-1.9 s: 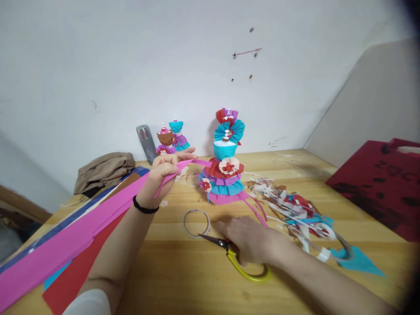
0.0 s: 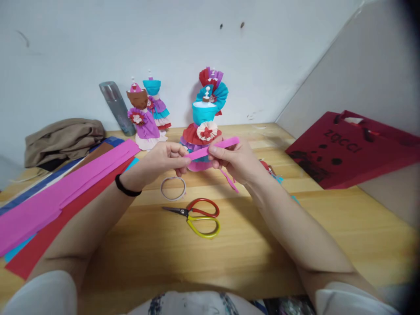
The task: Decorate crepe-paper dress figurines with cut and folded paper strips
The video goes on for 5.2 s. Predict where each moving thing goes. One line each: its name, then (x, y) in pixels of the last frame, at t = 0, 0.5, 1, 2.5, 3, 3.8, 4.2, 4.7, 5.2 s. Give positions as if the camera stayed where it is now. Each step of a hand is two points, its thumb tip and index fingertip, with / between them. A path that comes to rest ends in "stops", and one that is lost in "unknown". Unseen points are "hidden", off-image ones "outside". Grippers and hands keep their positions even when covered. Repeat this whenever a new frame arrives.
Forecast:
small pink crepe-paper strip: (205, 151) (190, 196) (188, 217) (181, 238) (180, 237) (177, 240) (176, 245) (178, 239) (179, 238)
left hand: (196, 162)/(188, 167) (177, 198)/(171, 199) (177, 215)/(180, 209) (179, 224)/(181, 234) (185, 234)/(184, 236) (182, 232)/(179, 248) (180, 233)/(177, 251) (177, 231)/(176, 251) unknown
right hand: (205, 149)/(211, 154) (190, 197)/(183, 189) (181, 221)/(187, 216) (171, 233)/(185, 227) (170, 235)/(185, 227) (171, 237)/(177, 225) (172, 234)/(182, 228) (173, 228)/(184, 224) (175, 228)/(184, 223)

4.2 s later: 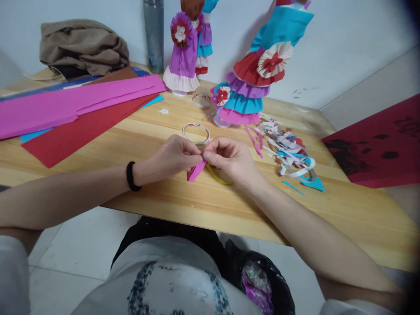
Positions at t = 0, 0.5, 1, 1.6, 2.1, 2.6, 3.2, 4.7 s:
small pink crepe-paper strip: (198, 169) (200, 164) (203, 162) (203, 166) (202, 166) (202, 167) (202, 163) (205, 160)
right hand: (198, 155)/(206, 157) (201, 149)/(211, 153) (204, 150)/(211, 151) (204, 151)/(211, 152) (203, 150)/(209, 152) (201, 152)/(208, 154) (205, 148)/(208, 153) (200, 152)/(207, 157)

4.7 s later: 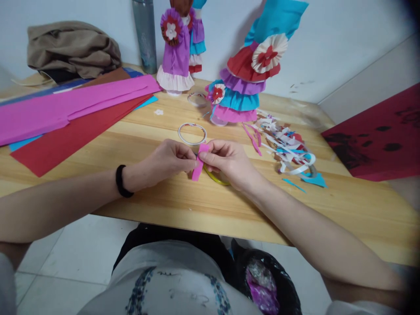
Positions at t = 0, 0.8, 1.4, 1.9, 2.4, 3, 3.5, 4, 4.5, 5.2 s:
small pink crepe-paper strip: (200, 162) (192, 148) (197, 169) (199, 159) (199, 161) (179, 127) (163, 115) (164, 114) (164, 115) (166, 119)
scissors with red and yellow handles: (208, 171) (208, 171) (208, 171) (208, 171) (208, 171) (207, 163) (219, 139) (205, 156) stops
left hand: (198, 167)/(197, 175) (191, 142)/(193, 156) (204, 165)/(192, 176) (200, 163)/(192, 172) (202, 170)/(194, 177) (187, 134)/(182, 144) (174, 117)/(172, 128) (174, 116)/(177, 126) (174, 119)/(176, 127) (175, 121)/(176, 128)
right hand: (194, 154)/(203, 158) (199, 153)/(201, 160) (206, 155)/(198, 154) (196, 150)/(204, 161) (198, 147)/(205, 158) (220, 165)/(208, 158) (218, 156)/(207, 133) (193, 167)/(194, 153) (189, 165)/(192, 158) (187, 164)/(191, 160)

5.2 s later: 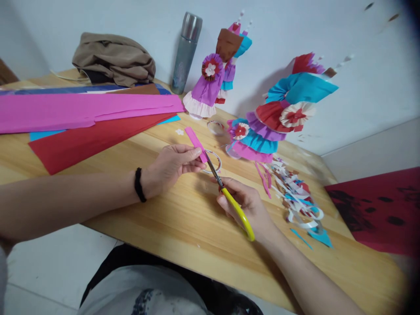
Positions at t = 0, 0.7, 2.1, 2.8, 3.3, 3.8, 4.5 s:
small pink crepe-paper strip: (196, 145) (197, 146) (204, 153) (204, 154) (204, 153) (202, 154) (205, 159)
left hand: (205, 150)/(204, 157) (206, 151)/(205, 157) (210, 161)/(207, 168) (209, 162)/(207, 169) (210, 161)/(208, 169) (210, 156)/(205, 165) (209, 160)/(207, 169)

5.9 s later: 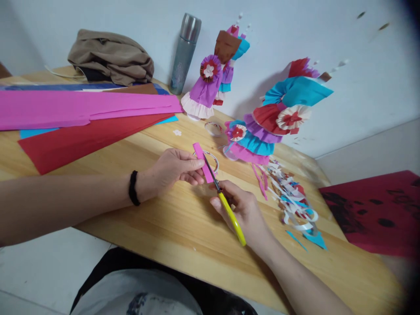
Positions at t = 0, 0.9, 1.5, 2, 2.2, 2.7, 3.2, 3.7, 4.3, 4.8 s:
small pink crepe-paper strip: (203, 163) (205, 165) (205, 166) (206, 168) (206, 167) (205, 168) (207, 174) stops
right hand: (206, 196)/(207, 193) (209, 200)/(213, 199) (208, 201)/(217, 204) (207, 200)/(214, 202) (207, 198)/(211, 200) (205, 199)/(213, 201) (206, 200)/(215, 203) stops

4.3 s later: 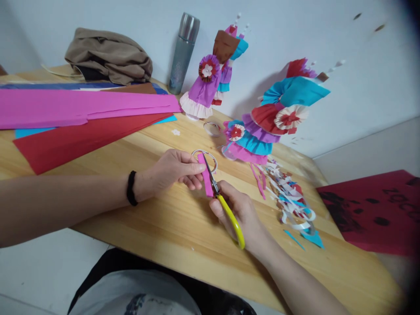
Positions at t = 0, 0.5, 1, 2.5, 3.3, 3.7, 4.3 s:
small pink crepe-paper strip: (205, 175) (206, 175) (204, 167) (201, 166) stops
left hand: (211, 170)/(203, 179) (209, 170)/(203, 180) (204, 161)/(202, 171) (201, 159)/(200, 170) (202, 158)/(201, 169) stops

